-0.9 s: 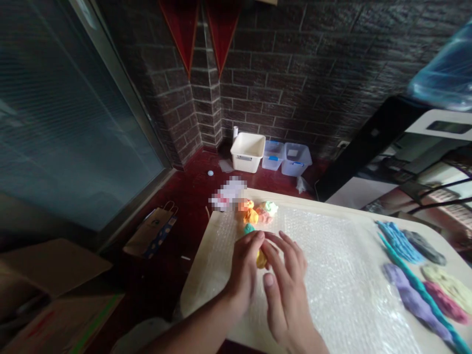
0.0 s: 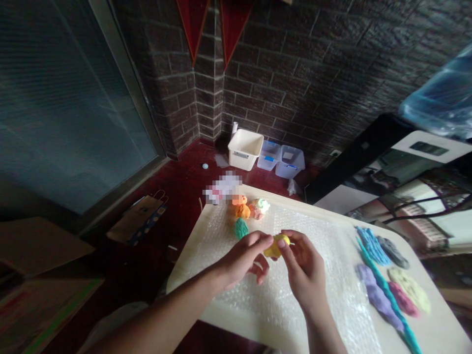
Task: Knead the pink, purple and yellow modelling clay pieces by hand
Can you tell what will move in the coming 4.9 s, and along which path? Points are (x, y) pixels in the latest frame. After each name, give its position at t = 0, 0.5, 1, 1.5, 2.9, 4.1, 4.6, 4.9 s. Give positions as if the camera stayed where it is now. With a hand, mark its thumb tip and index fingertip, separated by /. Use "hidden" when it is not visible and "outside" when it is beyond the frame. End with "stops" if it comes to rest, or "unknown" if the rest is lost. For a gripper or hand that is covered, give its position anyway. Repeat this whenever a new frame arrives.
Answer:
yellow modelling clay: (277, 246) (275, 249) (266, 237) (275, 241) (273, 246) (297, 259) (254, 241) (258, 260)
left hand: (274, 236)/(273, 246) (277, 251)/(271, 253) (271, 239)/(264, 246) (266, 233)/(267, 239) (278, 242)/(278, 247) (279, 256)/(279, 265) (252, 227)/(254, 236) (260, 235)/(257, 254)
right hand: (279, 241)/(278, 236) (281, 238)/(276, 253) (262, 248)/(269, 228) (267, 248)/(270, 234) (287, 240)/(280, 229) (284, 236)/(292, 268) (258, 255)/(250, 229) (273, 254)/(263, 231)

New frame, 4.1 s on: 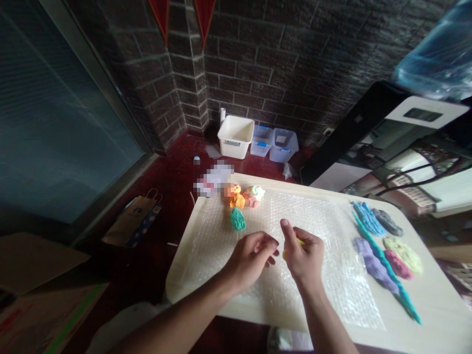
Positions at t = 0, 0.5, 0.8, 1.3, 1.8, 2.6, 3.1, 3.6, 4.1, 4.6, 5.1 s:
yellow modelling clay: (296, 243) (250, 230) (255, 249) (253, 234) (253, 238) (257, 238) (262, 242) (266, 245) (273, 229) (271, 248) (271, 238)
left hand: (278, 241)/(279, 251) (247, 216)/(250, 224) (256, 224)/(254, 243) (246, 215)/(248, 234) (246, 211)/(253, 224) (250, 212)/(251, 239) (257, 215)/(256, 234) (269, 231)/(268, 235) (278, 236)/(274, 232) (277, 242)/(272, 250) (281, 240)/(278, 231)
right hand: (281, 221)/(292, 252) (255, 245)/(245, 219) (270, 242)/(258, 219) (250, 237)/(248, 251) (257, 235)/(252, 253) (259, 233)/(252, 248) (266, 230)/(262, 253) (271, 228)/(272, 248) (291, 224)/(278, 239) (277, 230)/(267, 243) (279, 229)/(281, 255)

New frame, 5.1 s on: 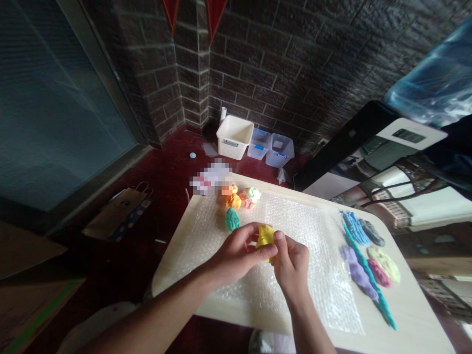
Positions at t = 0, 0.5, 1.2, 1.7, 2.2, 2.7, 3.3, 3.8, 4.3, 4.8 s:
yellow modelling clay: (266, 240) (263, 231) (255, 242) (255, 238) (251, 236) (261, 229) (263, 244) (262, 241) (268, 233) (266, 241)
left hand: (277, 243)/(273, 234) (268, 230)/(263, 230) (247, 213)/(252, 226) (250, 219)/(255, 236) (249, 217)/(245, 236) (265, 236)/(264, 230) (267, 251)/(269, 252) (268, 242)/(264, 242) (273, 242)/(267, 238) (271, 246)/(267, 253)
right hand: (275, 232)/(274, 258) (263, 238)/(262, 229) (255, 247)/(255, 250) (253, 238)/(244, 234) (251, 239)/(253, 230) (270, 231)/(268, 218) (270, 228)/(271, 251) (270, 229)/(268, 248) (286, 226)/(271, 249) (277, 227)/(273, 249)

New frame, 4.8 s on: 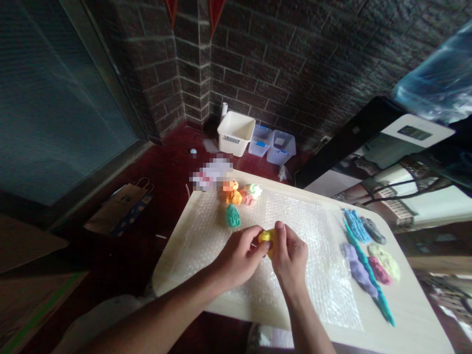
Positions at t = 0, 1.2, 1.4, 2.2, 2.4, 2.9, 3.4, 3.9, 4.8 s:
yellow modelling clay: (267, 238) (262, 258) (262, 241) (262, 249) (263, 245) (259, 254) (256, 259) (261, 244) (255, 223)
left hand: (271, 243)/(267, 250) (267, 229)/(254, 254) (270, 234)/(262, 248) (260, 223)/(258, 246) (258, 223)/(259, 243) (261, 223)/(257, 247) (259, 224)/(257, 232) (258, 225)/(254, 243) (259, 217)/(259, 215)
right hand: (278, 223)/(274, 246) (271, 231)/(264, 249) (273, 227)/(271, 250) (274, 228)/(264, 254) (273, 225)/(261, 243) (269, 224)/(262, 251) (254, 234)/(253, 246) (274, 225)/(270, 248) (268, 231)/(269, 211)

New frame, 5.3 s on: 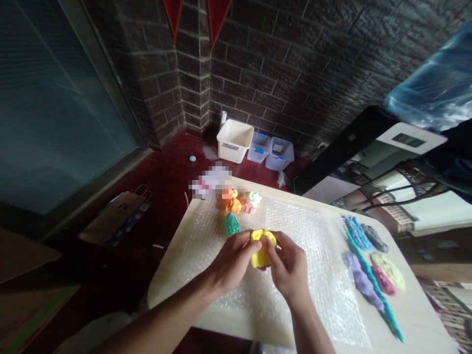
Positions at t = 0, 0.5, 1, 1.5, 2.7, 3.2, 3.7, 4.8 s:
yellow modelling clay: (262, 248) (260, 251) (262, 251) (259, 252) (259, 243) (260, 249) (260, 255) (270, 257)
left hand: (266, 239)/(267, 248) (261, 236)/(258, 250) (266, 234)/(265, 246) (263, 235)/(262, 250) (258, 231)/(258, 241) (258, 239)/(259, 245) (260, 231)/(257, 249) (270, 239)/(261, 256)
right hand: (263, 241)/(258, 238) (265, 238)/(259, 237) (270, 235)/(261, 235) (262, 240)/(258, 236) (266, 236)/(261, 242) (262, 236)/(261, 243) (267, 234)/(265, 255) (272, 235)/(269, 252)

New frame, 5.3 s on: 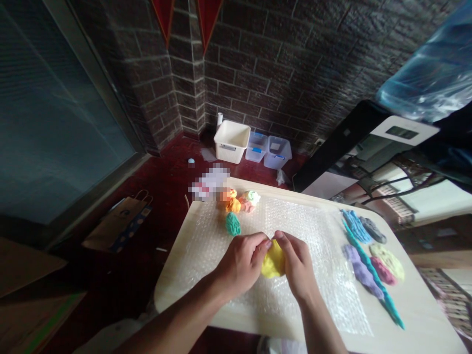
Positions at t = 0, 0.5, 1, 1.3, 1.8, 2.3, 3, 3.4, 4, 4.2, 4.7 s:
yellow modelling clay: (273, 260) (271, 250) (273, 254) (272, 271) (267, 268) (262, 261) (256, 266) (264, 258) (259, 262) (259, 261) (260, 256)
left hand: (270, 241)/(261, 260) (271, 244)/(262, 254) (275, 251)/(268, 262) (265, 254)/(258, 265) (262, 243)/(261, 257) (260, 235)/(259, 253) (255, 231)/(255, 254) (259, 232)/(253, 256) (256, 236)/(257, 253) (253, 234)/(256, 246) (255, 231)/(256, 247)
right hand: (276, 231)/(280, 255) (281, 230)/(277, 246) (280, 230)/(286, 254) (269, 235)/(280, 258) (270, 232)/(270, 257) (269, 233)/(270, 254) (258, 238)/(263, 261) (270, 231)/(266, 249) (263, 233)/(262, 255) (255, 238)/(257, 256) (263, 234)/(262, 252)

